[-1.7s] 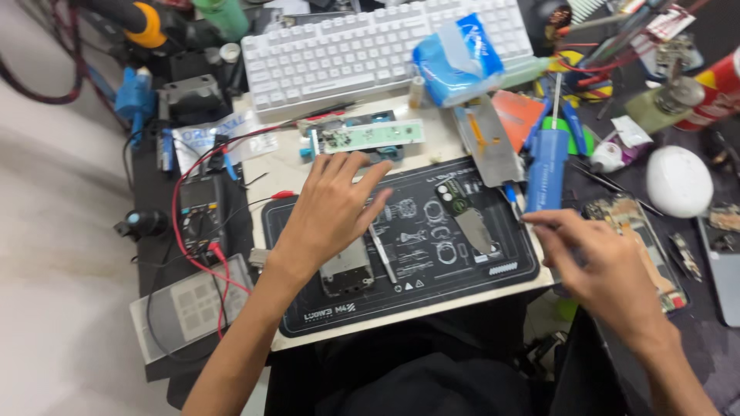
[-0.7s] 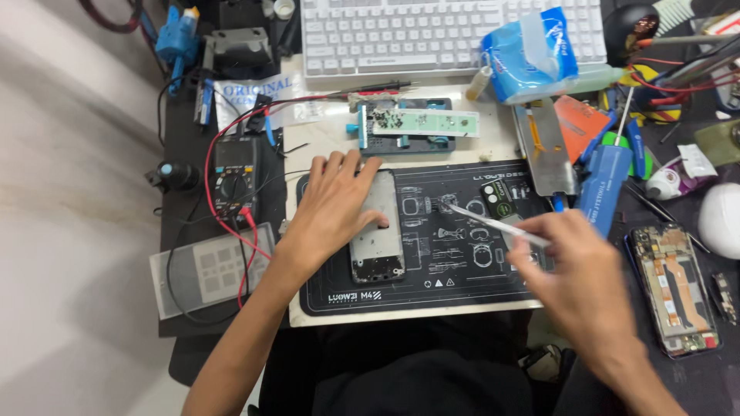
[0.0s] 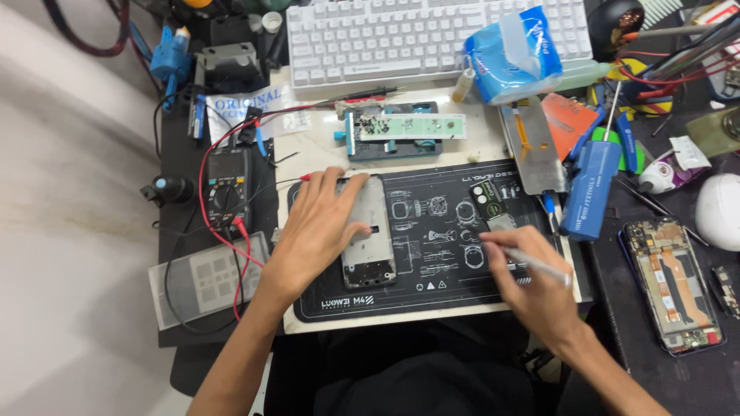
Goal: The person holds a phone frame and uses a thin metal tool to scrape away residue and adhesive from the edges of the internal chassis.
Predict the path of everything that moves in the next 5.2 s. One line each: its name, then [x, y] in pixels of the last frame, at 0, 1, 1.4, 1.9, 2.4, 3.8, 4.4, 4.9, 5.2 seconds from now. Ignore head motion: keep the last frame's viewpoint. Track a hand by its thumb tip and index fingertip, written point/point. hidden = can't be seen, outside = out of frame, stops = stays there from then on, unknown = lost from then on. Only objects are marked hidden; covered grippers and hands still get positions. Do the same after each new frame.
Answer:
gray phone frame: [367, 231] [335, 215] [286, 198] [300, 203] [293, 200] [415, 256] [444, 282] stops
thin silver scraping knife: [524, 259] [437, 327] [435, 271] [413, 259] [402, 260] [498, 281] [520, 271] [501, 275] [508, 288]
left hand: [366, 232]/[363, 176] [326, 179]/[335, 160] [275, 157]/[302, 140] [287, 160]/[322, 152] [279, 162]/[308, 158] [383, 265]/[412, 232] [438, 285]/[463, 264] [430, 288]/[455, 267] [431, 285]/[457, 265]
right hand: [488, 248]/[487, 237] [415, 345]/[420, 316] [409, 295]/[414, 250] [394, 293]/[409, 265] [382, 291]/[402, 265] [476, 267]/[478, 250] [492, 257]/[503, 246] [481, 266]/[489, 257] [478, 269]/[487, 261]

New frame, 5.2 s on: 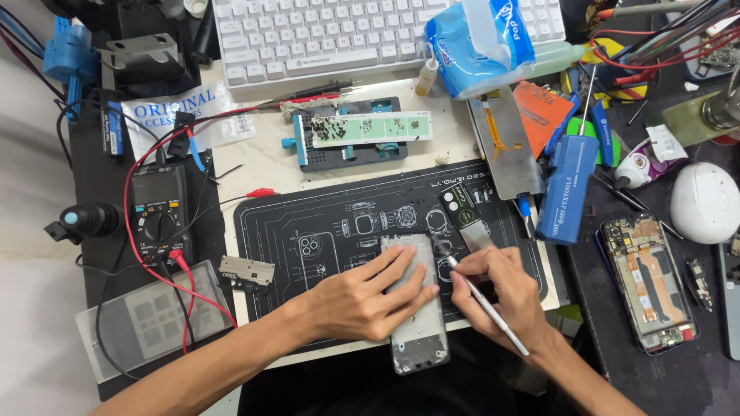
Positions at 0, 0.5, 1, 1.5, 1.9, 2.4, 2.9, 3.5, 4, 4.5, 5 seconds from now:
gray phone frame: [414, 304] [417, 303] [420, 305] [424, 303] [428, 305] [430, 303] [430, 302] [427, 302] stops
right hand: [454, 280]/[464, 273] [451, 278]/[462, 271] [447, 279]/[458, 271] [449, 280]/[459, 272] [446, 282]/[457, 273] [446, 282]/[457, 273] [441, 276]/[453, 269] [443, 276]/[454, 269] [442, 276]/[453, 269] [442, 278]/[453, 269] [455, 271]/[466, 257]

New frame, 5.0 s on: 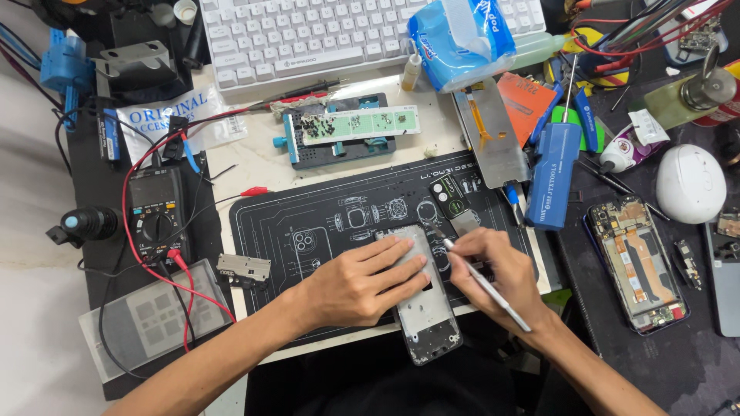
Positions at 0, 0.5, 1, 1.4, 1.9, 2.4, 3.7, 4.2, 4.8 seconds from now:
gray phone frame: [420, 296] [424, 296] [424, 296] [384, 273] [373, 268] [390, 275] [385, 275] [396, 281] [378, 272]
thin silver scraping knife: [486, 284] [484, 291] [479, 290] [475, 282] [478, 279] [473, 287] [474, 285] [473, 285] [471, 277]
left hand: [398, 291]/[419, 275] [407, 289]/[425, 274] [408, 288]/[426, 274] [377, 273]/[393, 262] [358, 265]/[399, 252] [382, 282]/[405, 258] [370, 280]/[400, 262] [387, 287]/[404, 268] [367, 275]/[396, 259]
right hand: [451, 262]/[461, 247] [447, 263]/[455, 254] [442, 264]/[452, 253] [443, 261]/[450, 247] [445, 254]/[454, 244] [438, 261]/[449, 250] stops

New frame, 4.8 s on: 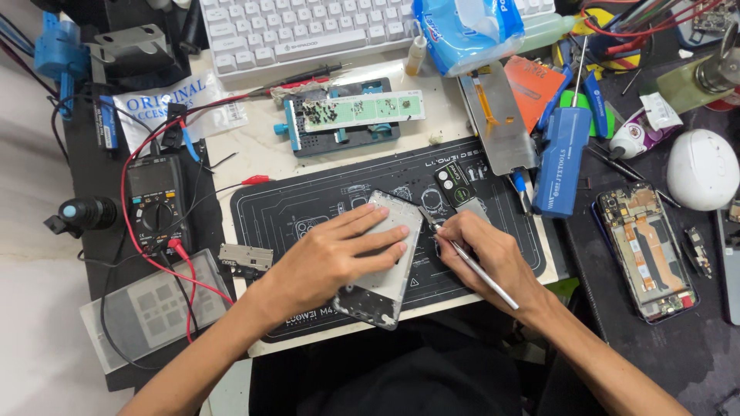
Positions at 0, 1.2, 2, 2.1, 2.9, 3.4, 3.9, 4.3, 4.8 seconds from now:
gray phone frame: [379, 260] [385, 258] [394, 244] [392, 244] [380, 235] stops
thin silver scraping knife: [473, 265] [485, 273] [485, 276] [484, 276] [475, 266] [475, 276] stops
left hand: [368, 263]/[398, 246] [416, 267]/[381, 199] [416, 255]/[392, 192] [416, 253]/[392, 193] [402, 255]/[392, 184] stops
right hand: [440, 246]/[447, 236] [453, 241]/[462, 231] [449, 246]/[462, 242] [448, 246]/[460, 242] [445, 248]/[452, 233] [442, 254]/[449, 242] stops

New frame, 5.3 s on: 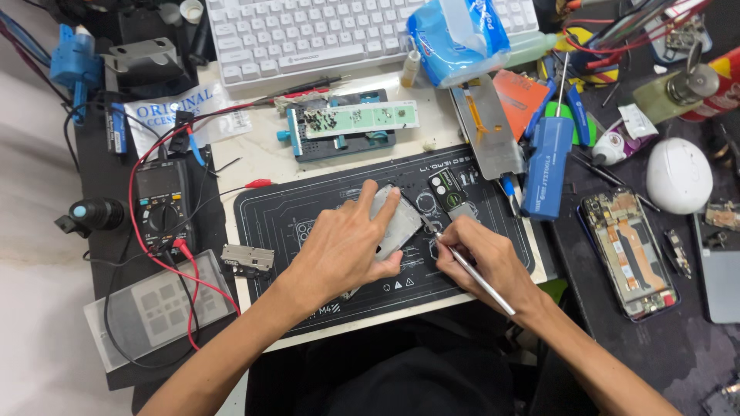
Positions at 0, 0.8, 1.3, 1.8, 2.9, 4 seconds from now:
gray phone frame: [375, 238] [376, 239] [376, 239] [376, 236] [373, 237] [383, 268]
thin silver scraping knife: [472, 272] [465, 266] [472, 268] [469, 264] [463, 260] [462, 284]
left hand: [399, 258]/[389, 189] [398, 258]/[391, 188] [399, 258]/[390, 190] [401, 258]/[392, 189] [397, 258]/[388, 189] [403, 287]/[395, 233]
right hand: [436, 252]/[445, 242] [433, 247]/[442, 236] [435, 246]/[445, 236] [435, 245]/[445, 235] [433, 245]/[441, 237] [432, 266]/[437, 252]

